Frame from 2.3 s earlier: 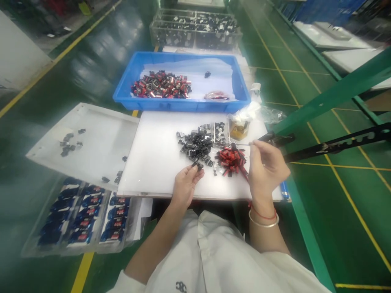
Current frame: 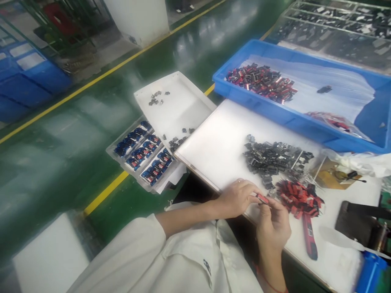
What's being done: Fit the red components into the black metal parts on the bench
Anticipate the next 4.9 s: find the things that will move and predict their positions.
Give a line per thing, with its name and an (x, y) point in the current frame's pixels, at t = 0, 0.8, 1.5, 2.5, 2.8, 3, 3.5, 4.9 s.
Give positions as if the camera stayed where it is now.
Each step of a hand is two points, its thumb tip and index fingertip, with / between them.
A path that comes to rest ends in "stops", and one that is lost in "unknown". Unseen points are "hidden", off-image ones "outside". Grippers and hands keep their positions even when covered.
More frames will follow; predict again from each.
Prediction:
black metal part with red insert: (261, 199) (266, 197) (267, 199) (265, 196) (265, 195) (263, 194) (253, 183) (233, 126)
left hand: (264, 200)/(262, 198) (265, 196)/(265, 196) (266, 199)/(266, 197) (262, 198)/(263, 190) (262, 200)/(262, 190) (263, 203)/(261, 187) (255, 189)/(254, 179) (249, 136)/(260, 136)
right hand: (262, 202)/(265, 200) (269, 201)/(266, 198) (270, 203)/(267, 199) (265, 204)/(273, 196) (265, 203)/(270, 195) (264, 203)/(270, 194) (261, 199)/(265, 190) (262, 199)/(256, 192)

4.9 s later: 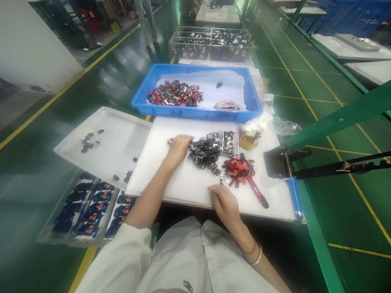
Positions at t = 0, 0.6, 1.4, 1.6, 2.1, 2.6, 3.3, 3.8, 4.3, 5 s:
white glue bottle: (274, 183) (274, 183) (278, 187) (275, 187) (253, 198) (251, 186) (246, 184) (243, 186) (239, 190) (236, 190)
black metal part: hidden (195, 162) (210, 182) (211, 182) (210, 178) (212, 178) (210, 178) (210, 180) (191, 133) (215, 130)
left hand: (186, 143)/(194, 139) (199, 168)/(199, 158) (214, 189)/(214, 178) (214, 187)/(214, 176) (213, 185)/(213, 175) (213, 185)/(212, 173) (213, 183)/(207, 179) (215, 182)/(208, 179) (198, 136)/(197, 132) (218, 133)/(220, 132)
right hand: (215, 192)/(208, 189) (238, 193)/(233, 189) (279, 184)/(278, 178) (278, 189)/(274, 181) (247, 194)/(249, 189) (259, 183)/(251, 180) (249, 186)/(245, 182) (235, 187)/(240, 180) (233, 191)/(237, 184) (230, 190)/(233, 183)

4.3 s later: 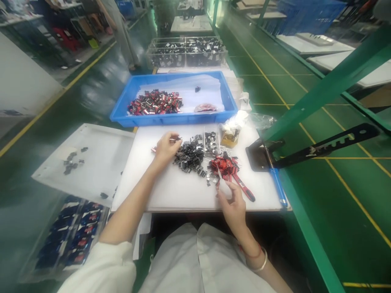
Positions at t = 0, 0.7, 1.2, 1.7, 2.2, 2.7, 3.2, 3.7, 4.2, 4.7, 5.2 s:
black metal part: (175, 140) (199, 133) (189, 135) (189, 135) (189, 135) (189, 135) (189, 135) (187, 131) (180, 140) (191, 168) (193, 176)
left hand: (179, 143)/(178, 139) (200, 137)/(202, 135) (198, 141)/(199, 143) (192, 134)/(194, 132) (132, 130)/(133, 129) (71, 175)/(78, 175) (104, 154)/(103, 150) (185, 138)/(191, 133) (182, 145)/(186, 133) (190, 176)/(191, 163) (187, 179)/(190, 174)

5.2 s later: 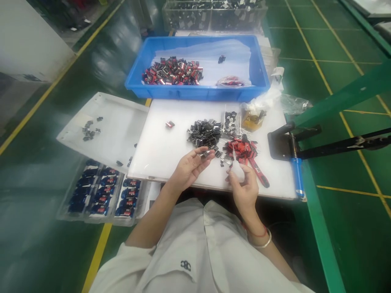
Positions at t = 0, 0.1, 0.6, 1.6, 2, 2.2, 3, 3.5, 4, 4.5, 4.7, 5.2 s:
white glue bottle: (237, 170) (237, 170) (245, 178) (238, 176) (238, 176) (238, 176) (238, 176) (238, 174) (239, 175) (239, 175) (242, 176) (246, 178)
black metal part: (205, 155) (205, 154) (209, 156) (211, 160) stops
left hand: (204, 155)/(206, 150) (203, 154)/(206, 151) (205, 156)/(208, 153) (207, 159)/(209, 155) (207, 158)/(209, 155) (207, 159)/(209, 155) (207, 159)/(209, 155) (207, 158)/(209, 155) (207, 158)/(209, 155) (207, 158)/(209, 155) (208, 160)/(209, 155) (214, 165)/(209, 153)
right hand: (230, 172)/(235, 165) (231, 173)/(235, 166) (237, 177)/(242, 169) (232, 172)/(230, 167) (231, 172)/(230, 166) (233, 172)/(231, 166) (232, 172)/(231, 166) (232, 171)/(230, 165) (232, 172)/(231, 166) (233, 171)/(232, 166) (237, 172)/(235, 166) (240, 174)/(239, 167)

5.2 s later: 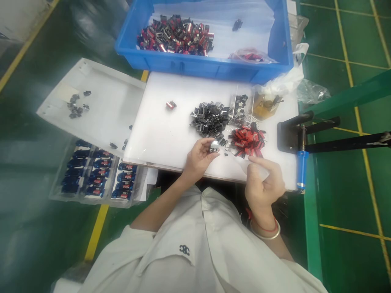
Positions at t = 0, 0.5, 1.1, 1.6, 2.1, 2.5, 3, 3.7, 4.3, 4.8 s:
white glue bottle: (256, 171) (251, 169) (253, 169) (252, 169) (248, 168) (247, 168) (273, 158) (282, 154) stops
right hand: (249, 166)/(249, 159) (244, 164)/(243, 159) (247, 165)/(245, 158) (247, 164)/(245, 158) (242, 164)/(240, 159) (241, 164)/(238, 158) (281, 159)/(273, 150) (272, 152)/(276, 150) (281, 162)/(289, 158) (238, 152)/(234, 153)

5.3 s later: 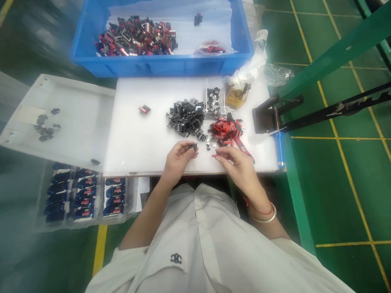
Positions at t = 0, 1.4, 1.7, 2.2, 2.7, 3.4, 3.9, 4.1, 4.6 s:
black metal part: (194, 147) (194, 149) (194, 150) (199, 153) (201, 156) (204, 154) (210, 154) (209, 154) (213, 150)
small red component: hidden (214, 142) (216, 145) (219, 147) (214, 149) (208, 150) (212, 150) (211, 149) (215, 146)
left hand: (194, 150)/(193, 144) (197, 152)/(193, 147) (196, 153)/(193, 149) (199, 155)/(198, 151) (203, 160)/(200, 152) (210, 161)/(202, 152) (218, 162)/(208, 153) (217, 161)/(207, 152) (221, 154)/(210, 148)
right hand: (217, 156)/(215, 153) (215, 143)/(213, 149) (215, 145)/(215, 147) (219, 148)/(220, 146) (216, 151)/(215, 148) (211, 156)/(209, 150) (214, 154)/(213, 150) (214, 154)/(211, 149) (208, 155)/(217, 144)

